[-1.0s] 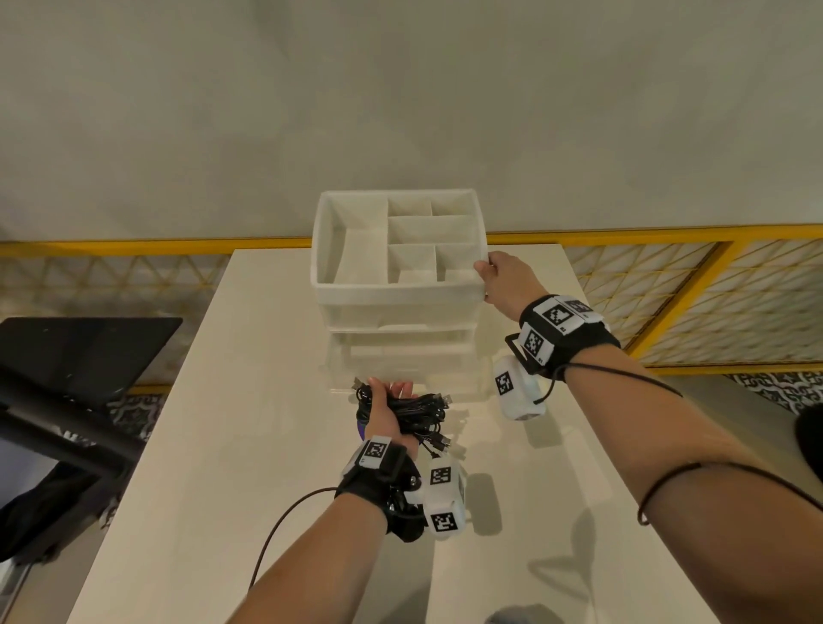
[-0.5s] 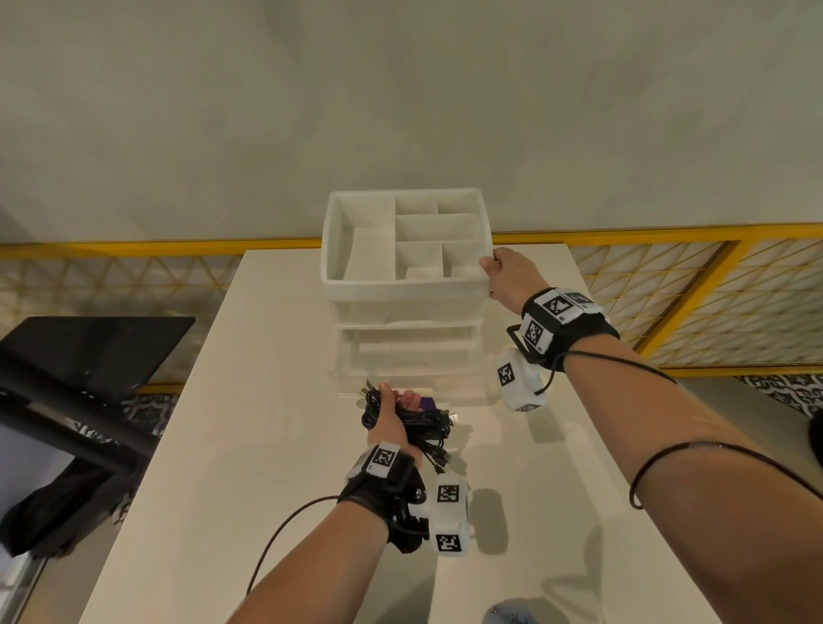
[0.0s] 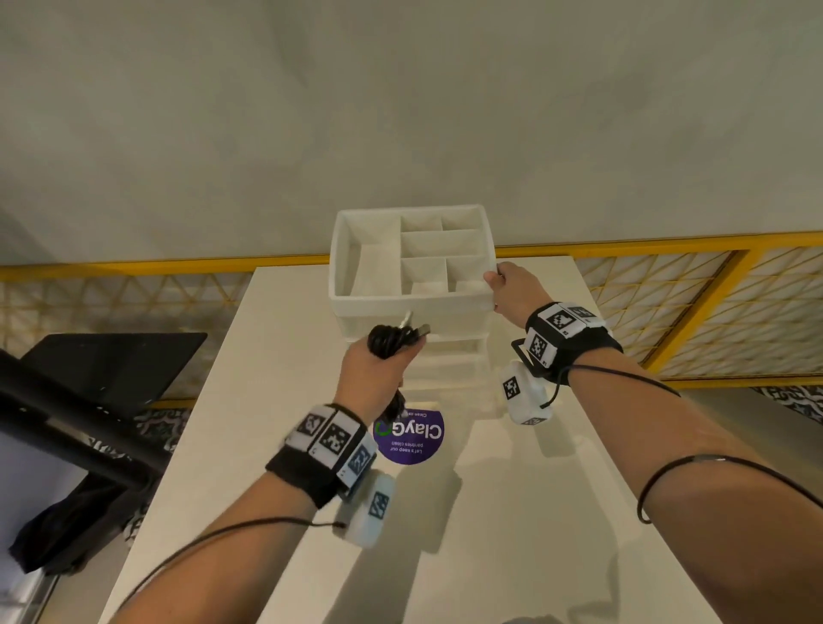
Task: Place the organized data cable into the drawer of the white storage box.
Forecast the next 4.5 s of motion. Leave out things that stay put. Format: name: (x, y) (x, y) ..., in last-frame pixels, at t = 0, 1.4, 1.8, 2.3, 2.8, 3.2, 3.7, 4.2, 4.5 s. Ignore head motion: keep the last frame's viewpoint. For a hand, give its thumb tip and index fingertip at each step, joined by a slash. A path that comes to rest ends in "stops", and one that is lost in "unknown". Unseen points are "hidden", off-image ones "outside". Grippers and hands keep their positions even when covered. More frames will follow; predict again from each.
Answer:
coiled black data cable: (391, 360) (431, 375) (430, 374) (419, 371) (423, 369) stops
left hand: (421, 338)/(406, 360) (444, 374)/(447, 356) (432, 375)/(439, 351) (385, 418)/(388, 401) (411, 396)/(398, 384) (393, 379)/(393, 381) (403, 376)/(401, 382) (419, 391)/(423, 386) (406, 390)/(416, 390)

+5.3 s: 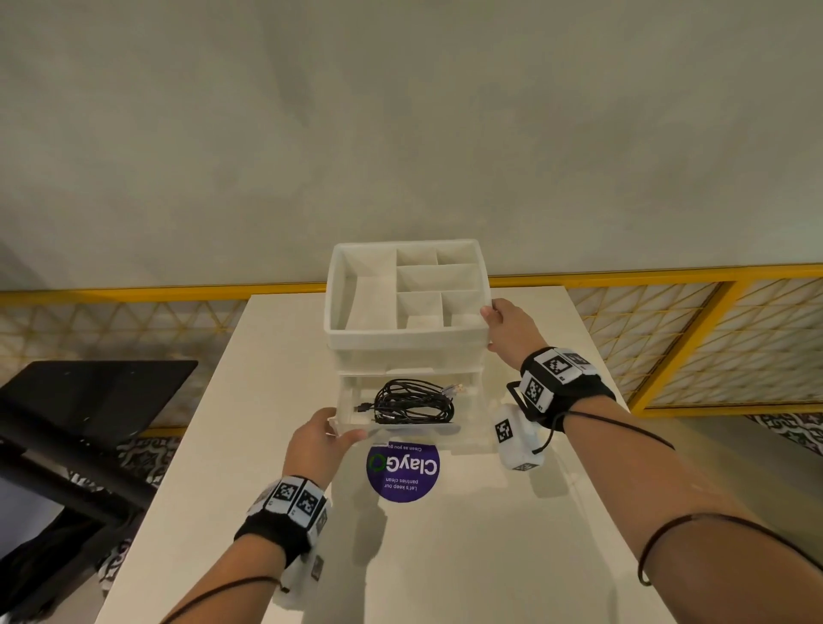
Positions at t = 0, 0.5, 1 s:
translucent white storage box drawer: (410, 408) (407, 386) (408, 382)
left hand: (365, 433)/(338, 415) (369, 390)/(341, 377) (371, 379)/(355, 378)

